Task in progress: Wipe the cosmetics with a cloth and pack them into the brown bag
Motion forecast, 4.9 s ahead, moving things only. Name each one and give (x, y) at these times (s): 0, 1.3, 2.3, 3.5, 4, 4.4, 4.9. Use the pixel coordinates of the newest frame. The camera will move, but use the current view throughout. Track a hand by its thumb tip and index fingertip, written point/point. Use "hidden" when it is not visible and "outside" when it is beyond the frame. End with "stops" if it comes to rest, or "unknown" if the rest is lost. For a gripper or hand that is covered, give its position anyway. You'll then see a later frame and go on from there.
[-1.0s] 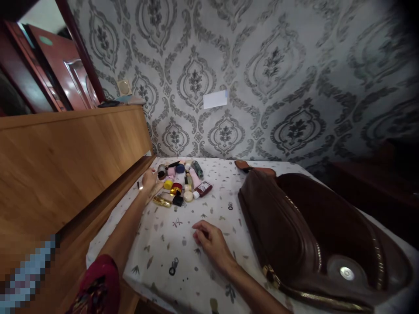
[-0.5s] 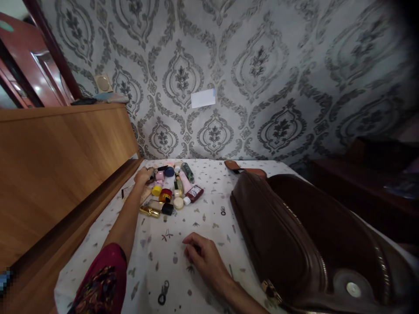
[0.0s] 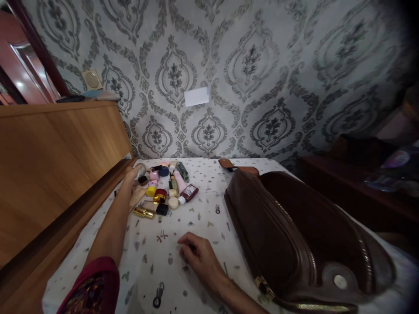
frosted jar with gold lid: (140, 171) (197, 238) (187, 234) (187, 233) (194, 233) (194, 234) (199, 233)
white cloth: hidden hidden (178, 240) (174, 234) (185, 235) (182, 236) (190, 233)
left hand: (140, 162)/(138, 162) (200, 239)/(204, 232) (188, 248)/(181, 221) (176, 217)/(183, 218) (187, 234)/(186, 228) (182, 223)/(181, 222) (188, 229)/(191, 232)
right hand: (183, 247)/(176, 247) (182, 253)/(180, 235) (183, 248)/(184, 231) (178, 251)/(183, 226) (197, 219)/(190, 224) (199, 217)/(193, 222) (201, 216)/(198, 221)

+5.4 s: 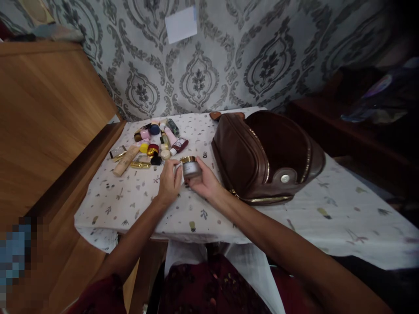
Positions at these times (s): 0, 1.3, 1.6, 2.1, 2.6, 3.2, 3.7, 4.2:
frosted jar with gold lid: (191, 168) (189, 165) (187, 167) (187, 166) (187, 166) (186, 167) (180, 164) (189, 167)
white cloth: (179, 169) (182, 172) (178, 169) (177, 172) (175, 174) (171, 175) (172, 179) (169, 181)
left hand: (180, 166)/(180, 165) (179, 174)/(186, 172) (176, 171)/(182, 168) (176, 172)/(180, 170) (175, 172)/(178, 171) (173, 171)/(174, 168) (173, 172)/(173, 165) (170, 162)/(174, 172)
right hand: (194, 156)/(190, 159) (190, 156)/(189, 159) (189, 156)/(186, 160) (190, 157)/(186, 161) (189, 157)/(185, 161) (190, 156)/(186, 159) (184, 165)/(186, 160) (181, 179)/(189, 149)

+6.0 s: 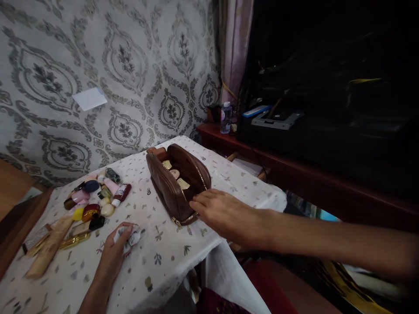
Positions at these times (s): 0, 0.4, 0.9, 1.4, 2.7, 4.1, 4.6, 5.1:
white cloth: (130, 237) (127, 236) (119, 233) (114, 228) (105, 235) hidden hidden hidden
red jar with amber lid: (91, 212) (91, 212) (91, 212) (91, 212) (119, 226) (104, 223) stops
left hand: (133, 225)/(133, 228) (122, 222)/(132, 227) (116, 222)/(119, 229) (109, 225)/(113, 220) (123, 230)/(118, 217) (107, 228)/(102, 215) (84, 219)/(89, 217) (88, 211)/(80, 208)
right hand: (198, 214)/(193, 213) (183, 208)/(173, 207) (122, 224)/(120, 227) (122, 224)/(120, 226) (112, 218)/(115, 219) (117, 222)/(119, 216) (117, 223)/(118, 220) (115, 224)/(117, 224)

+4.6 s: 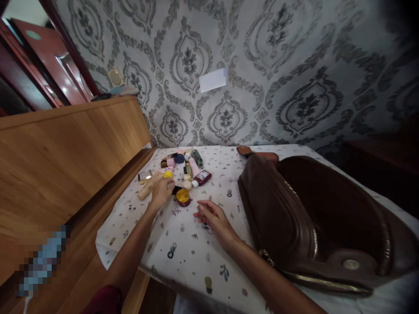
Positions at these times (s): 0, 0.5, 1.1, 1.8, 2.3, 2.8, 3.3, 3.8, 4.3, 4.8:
white cloth: hidden hidden hidden hidden (185, 220) (185, 219) (185, 217) (181, 221) (178, 224) (177, 228)
small jar with yellow lid: (168, 174) (170, 175) (198, 206) (209, 216) (194, 223) (196, 214) (192, 210) (187, 216) (184, 222) (187, 219)
left hand: (172, 183)/(174, 183) (173, 177)/(169, 171) (203, 208)/(197, 193) (205, 210)/(208, 202) (182, 195)/(190, 202) unknown
right hand: (197, 206)/(196, 203) (196, 206)/(195, 206) (203, 196)/(192, 203) (199, 208)/(196, 209) (192, 211)/(192, 213) (193, 207)/(198, 207) (192, 211)/(198, 205) unknown

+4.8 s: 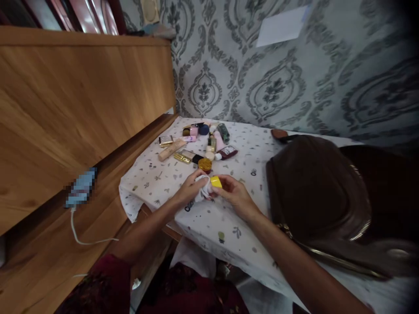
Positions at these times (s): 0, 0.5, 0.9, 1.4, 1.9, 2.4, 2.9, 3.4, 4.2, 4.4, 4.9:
white cloth: (203, 188) (200, 192) (207, 188) (206, 185) (214, 186) (264, 198) (302, 227) (347, 261) (348, 263) (351, 265) (350, 267)
small jar with yellow lid: (214, 183) (211, 187) (217, 182) (221, 178) (218, 186) (376, 192) (418, 202) (374, 229) hidden hidden hidden
left hand: (211, 178)/(207, 179) (212, 177)/(209, 181) (221, 193)/(217, 179) (218, 192)/(214, 176) (223, 185)/(222, 180) (288, 201)/(288, 199) (367, 266)/(412, 268) (326, 259)/(395, 274) (331, 259)/(396, 271) (332, 261)/(398, 274) (322, 258)/(394, 272)
right hand: (211, 187)/(212, 179) (210, 196)/(209, 180) (213, 187)/(217, 180) (218, 183)/(223, 178) (211, 194)/(213, 180) (382, 222)/(366, 156) (394, 208)/outside (369, 247)/(379, 228) (369, 249)/(359, 230) (370, 249)/(364, 231) (375, 254)/(360, 209)

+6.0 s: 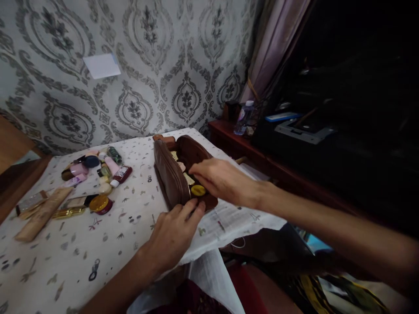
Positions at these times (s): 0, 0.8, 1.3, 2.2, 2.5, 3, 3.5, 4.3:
white cloth: hidden hidden (106, 201) (96, 221) (98, 214) (104, 218) (103, 226) (172, 196)
red jar with amber lid: (101, 205) (109, 209) (113, 211) (105, 213) (107, 206) (116, 202) (111, 206) (189, 166)
left hand: (190, 218)/(203, 204) (108, 197)/(108, 190) (107, 198)/(106, 198) (100, 194)/(110, 197) (94, 190)/(111, 198) (101, 195)/(112, 212) (110, 196)/(115, 198) (165, 191)/(181, 185)
right hand: (198, 177)/(193, 178) (134, 232)/(124, 240) (114, 219)/(106, 212) (99, 224)/(105, 205) (99, 216)/(109, 199) (109, 210)/(119, 193) (99, 222)/(112, 193) (190, 178)/(182, 166)

